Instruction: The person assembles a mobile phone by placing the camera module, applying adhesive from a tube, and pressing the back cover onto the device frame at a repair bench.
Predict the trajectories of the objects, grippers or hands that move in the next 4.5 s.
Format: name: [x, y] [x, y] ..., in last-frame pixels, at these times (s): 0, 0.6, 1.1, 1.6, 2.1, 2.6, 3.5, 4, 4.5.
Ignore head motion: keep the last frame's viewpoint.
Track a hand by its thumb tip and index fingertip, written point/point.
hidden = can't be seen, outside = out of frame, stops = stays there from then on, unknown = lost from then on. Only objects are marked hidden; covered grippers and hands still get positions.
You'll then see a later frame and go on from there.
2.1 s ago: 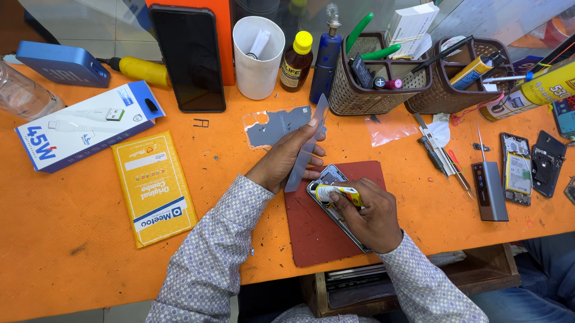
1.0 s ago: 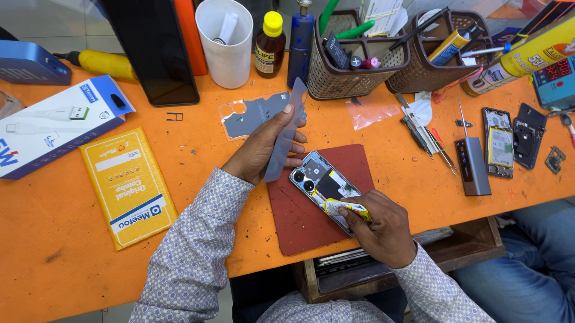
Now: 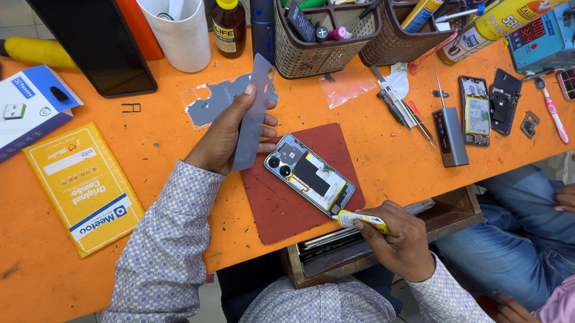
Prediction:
yellow and white glue tube: [362, 222] [373, 216] [380, 203] [384, 195] [380, 199] [380, 189] [362, 175] [348, 162] [336, 151]
right hand: [357, 223]/[358, 211] [367, 216]/[371, 208] [376, 202]/[380, 196] [379, 194]/[383, 188] [376, 196]/[381, 190] [375, 189]/[380, 183] [358, 174]/[363, 168] [343, 162]/[347, 155] [331, 150]/[335, 144]

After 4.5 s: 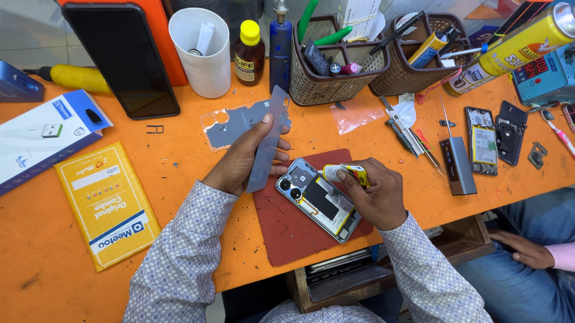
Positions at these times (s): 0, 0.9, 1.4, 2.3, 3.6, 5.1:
yellow and white glue tube: [345, 174] [324, 158] [313, 169] [333, 164] [382, 189] [361, 229]
right hand: [340, 173]/[345, 167] [320, 159]/[325, 155] [308, 170]/[311, 161] [328, 164]/[334, 160] [388, 189]/[383, 187] [357, 228]/[359, 221]

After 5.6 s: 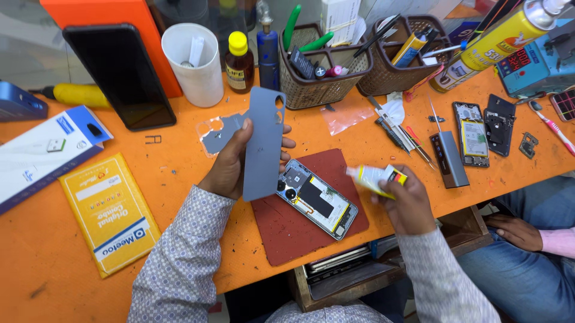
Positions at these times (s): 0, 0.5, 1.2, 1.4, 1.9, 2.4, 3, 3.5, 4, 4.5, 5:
smartphone body: [315, 199] [315, 199] [315, 199] [315, 199] [315, 199] [315, 199] [315, 199] [315, 199] [315, 199] [315, 199] [303, 193]
light blue phone back cover: [264, 144] [282, 180] [303, 211] [346, 172] [321, 190] [317, 199] stops
yellow and white glue tube: [377, 179] [372, 143] stops
left hand: [246, 119]/[282, 127] [259, 185]/[301, 142] [271, 229]/[326, 176] [271, 160]/[291, 132] [275, 164]/[269, 153] [271, 182]/[271, 171] [272, 184]/[272, 171] [272, 184]/[274, 171] [273, 182]/[278, 170] [272, 182]/[284, 171] [272, 181]/[276, 169]
right hand: [384, 183]/[387, 170] [347, 180]/[316, 183] [358, 216]/[303, 215] [387, 206]/[372, 170] [334, 221]/[332, 192] [325, 231]/[323, 203] [326, 232]/[323, 203] [325, 234]/[322, 205] [326, 238]/[324, 204] [322, 229]/[319, 205] [317, 226]/[329, 174]

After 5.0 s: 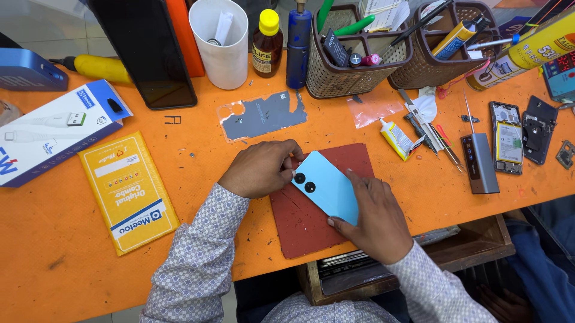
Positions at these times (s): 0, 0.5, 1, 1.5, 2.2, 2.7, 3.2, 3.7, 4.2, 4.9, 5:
smartphone body: [332, 193] [333, 195] [332, 201] [352, 186] [359, 195] [343, 176] [343, 175] [348, 177] [360, 189] [369, 186] [367, 184]
light blue phone back cover: [332, 192] [333, 193] [333, 198] [347, 185] [350, 196] [338, 177] [338, 176] [343, 178] [350, 190] [355, 186] [354, 184]
left hand: [290, 173]/[296, 160] [291, 176]/[294, 163] [292, 179]/[295, 166] [346, 180]/[345, 173] [350, 188]/[348, 183] [333, 160]/[333, 159] [334, 162]/[333, 160] [340, 168]/[337, 163] [350, 182]/[350, 176] [347, 175]/[351, 169] [347, 173]/[343, 162]
right hand: [333, 223]/[351, 170] [332, 226]/[346, 167] [335, 197]/[346, 186] [360, 181]/[357, 172] [373, 159]/[362, 159] [365, 203]/[349, 201] [365, 202]/[349, 200] [363, 204]/[351, 197] [368, 198]/[357, 195] [368, 191]/[367, 187] [367, 189]/[372, 184]

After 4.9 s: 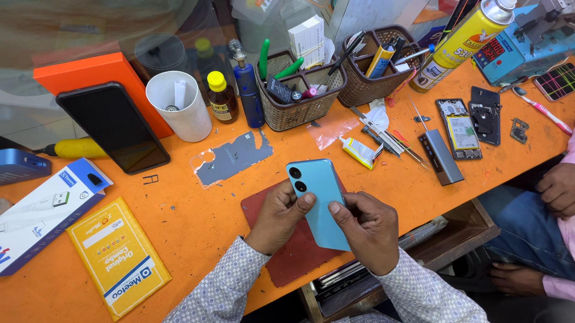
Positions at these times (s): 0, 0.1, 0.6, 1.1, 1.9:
smartphone body: [321, 204] [321, 202] [302, 184] [301, 229] [304, 223]
left hand: [311, 195]/[316, 188] [311, 192]/[309, 183] [303, 191]/[314, 195] [311, 216]/[305, 207] [317, 230]/[296, 201]
right hand: [332, 206]/[332, 201] [331, 204]/[336, 198] [309, 212]/[311, 199] [333, 214]/[330, 198] [335, 198]/[339, 198]

